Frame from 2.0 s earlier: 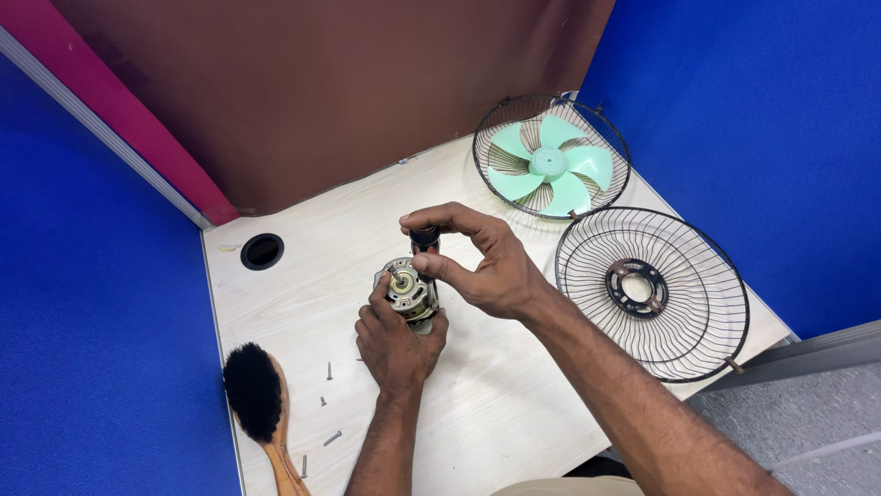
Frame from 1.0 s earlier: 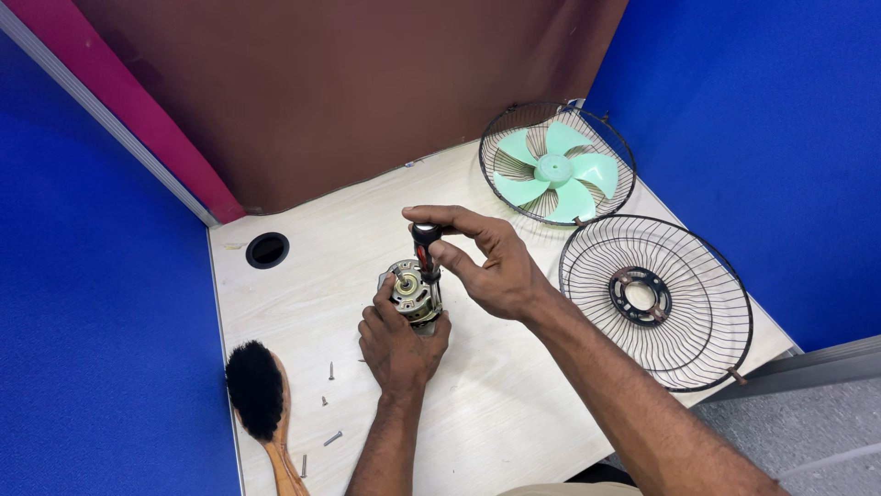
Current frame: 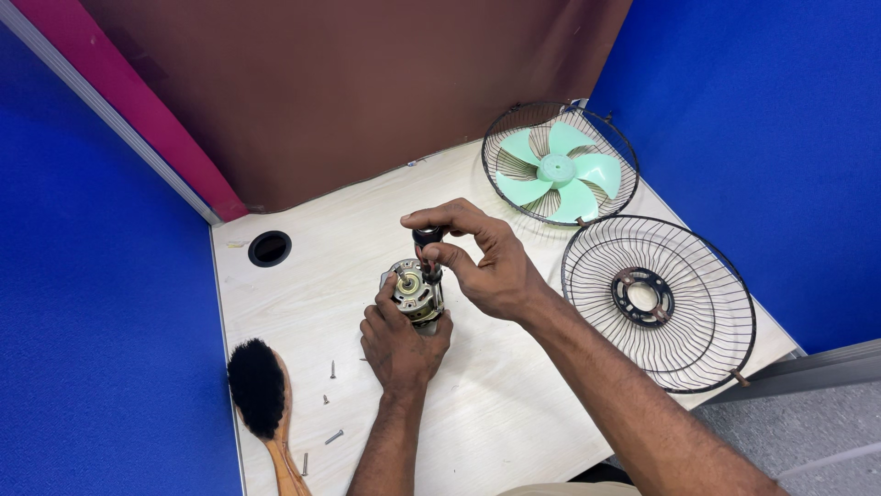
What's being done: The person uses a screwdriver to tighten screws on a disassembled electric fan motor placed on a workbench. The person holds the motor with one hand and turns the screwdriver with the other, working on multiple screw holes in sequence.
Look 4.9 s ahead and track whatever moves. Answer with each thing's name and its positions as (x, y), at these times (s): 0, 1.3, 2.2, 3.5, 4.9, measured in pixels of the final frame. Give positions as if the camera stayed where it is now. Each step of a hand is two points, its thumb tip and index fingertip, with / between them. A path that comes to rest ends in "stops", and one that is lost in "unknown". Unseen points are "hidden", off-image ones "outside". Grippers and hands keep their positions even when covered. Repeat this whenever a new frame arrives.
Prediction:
right hand: (427, 256)/(408, 230) (435, 260)/(418, 216) (422, 264)/(412, 229) (417, 260)/(397, 232) (406, 276)/(390, 246)

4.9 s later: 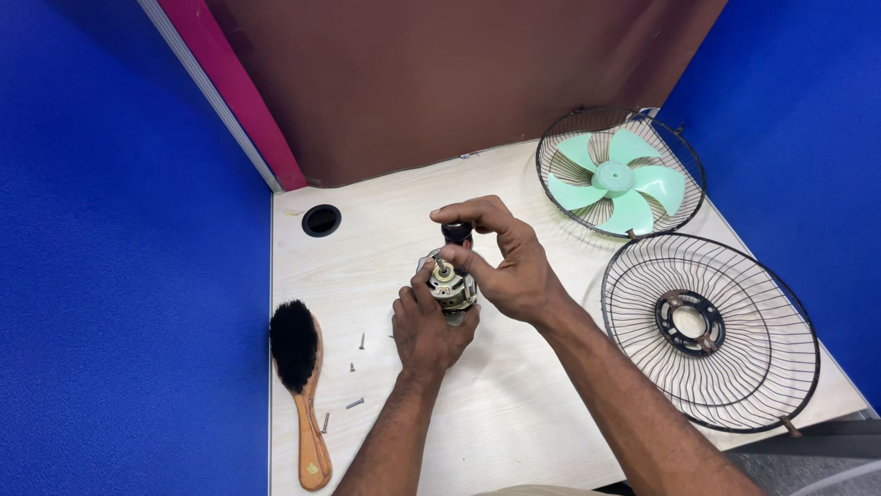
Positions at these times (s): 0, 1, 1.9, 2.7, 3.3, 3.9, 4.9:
right hand: (448, 254)/(436, 223) (433, 269)/(424, 225) (449, 250)/(432, 214) (454, 249)/(453, 210) (454, 240)/(452, 205) (448, 242)/(444, 206) (446, 240)/(442, 210)

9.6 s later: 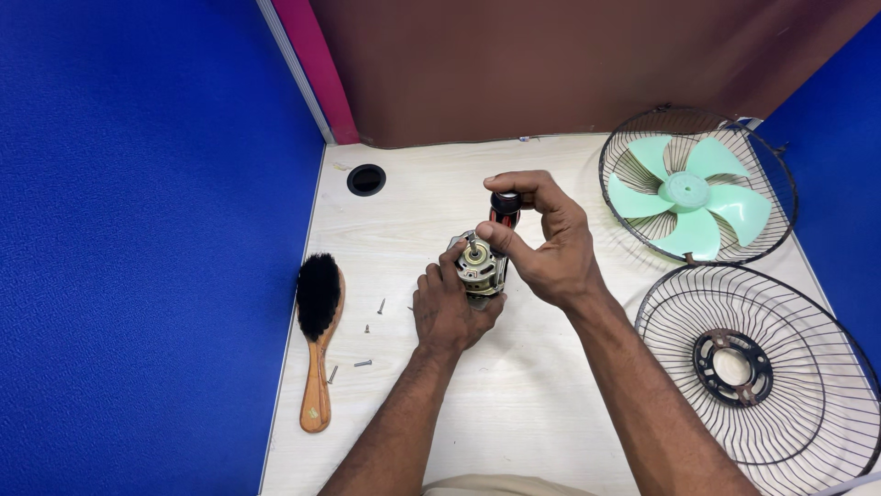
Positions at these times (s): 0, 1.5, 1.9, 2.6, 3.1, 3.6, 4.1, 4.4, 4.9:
black and red screwdriver: (504, 220) (512, 225) (502, 226) (512, 217) (509, 218) (519, 214) (573, 217) (609, 226) (588, 234)
left hand: (500, 305)/(457, 245) (497, 309)/(457, 248) (496, 308)/(457, 247) (503, 304)/(456, 241) (502, 308)/(456, 240) (503, 296)/(457, 238) (551, 329)/(555, 298) (571, 344)/(571, 295) (546, 365)/(540, 312)
right hand: (482, 230)/(487, 193) (490, 234)/(506, 193) (510, 227)/(504, 189) (495, 222)/(511, 188) (500, 219)/(509, 189) (515, 211)/(529, 179) (574, 198)/(594, 172) (611, 209)/(627, 184) (586, 221)/(599, 196)

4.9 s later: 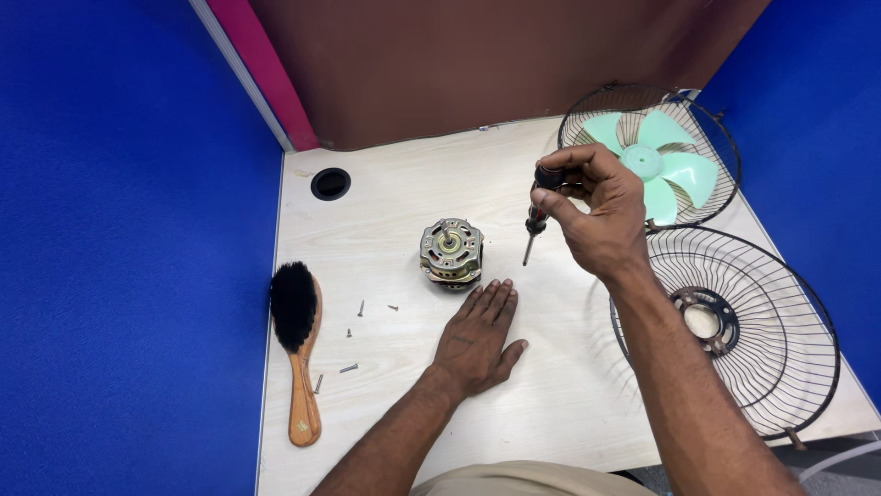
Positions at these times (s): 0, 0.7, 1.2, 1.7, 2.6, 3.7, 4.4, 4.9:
black and red screwdriver: (540, 208) (487, 219) (481, 221) (488, 219) (490, 218) (471, 212) stops
short metal screw: (394, 307) (394, 307) (365, 288) (382, 298) stops
left hand: (521, 343)/(509, 292) (445, 343)/(427, 303) (424, 323)/(404, 292) (452, 302)/(446, 312) (465, 273)/(471, 283) (463, 276)/(471, 282) (466, 277)/(474, 283) (465, 268)/(472, 282)
right hand: (536, 195)/(545, 170) (483, 205)/(486, 179) (479, 206)/(482, 181) (485, 206)/(488, 182) (486, 206)/(490, 180) (468, 202)/(475, 172) (469, 211)/(474, 181) (470, 206)/(478, 175)

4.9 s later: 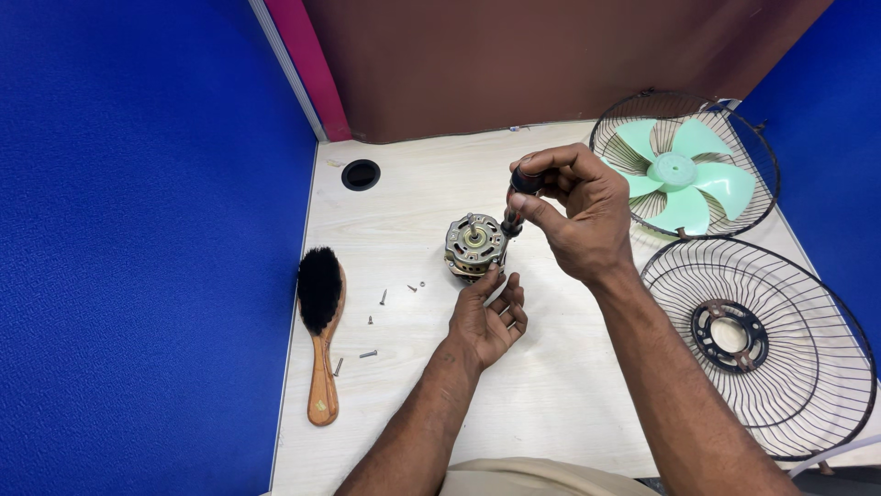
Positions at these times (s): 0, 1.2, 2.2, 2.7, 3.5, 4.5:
black and red screwdriver: (516, 208) (533, 210) (433, 238) (445, 236) (491, 226) (477, 218)
long metal bolt: hidden (496, 288) (410, 295) (372, 298) (341, 263) (341, 263)
left hand: (498, 265)/(502, 279) (504, 264)/(501, 266) (421, 288)/(402, 288) (402, 314)/(394, 306) (469, 294)/(434, 239) (472, 283)/(437, 261)
right hand: (515, 201)/(525, 170) (534, 201)/(549, 171) (434, 229)/(441, 200) (445, 227)/(449, 199) (490, 219)/(499, 193) (470, 225)/(477, 174)

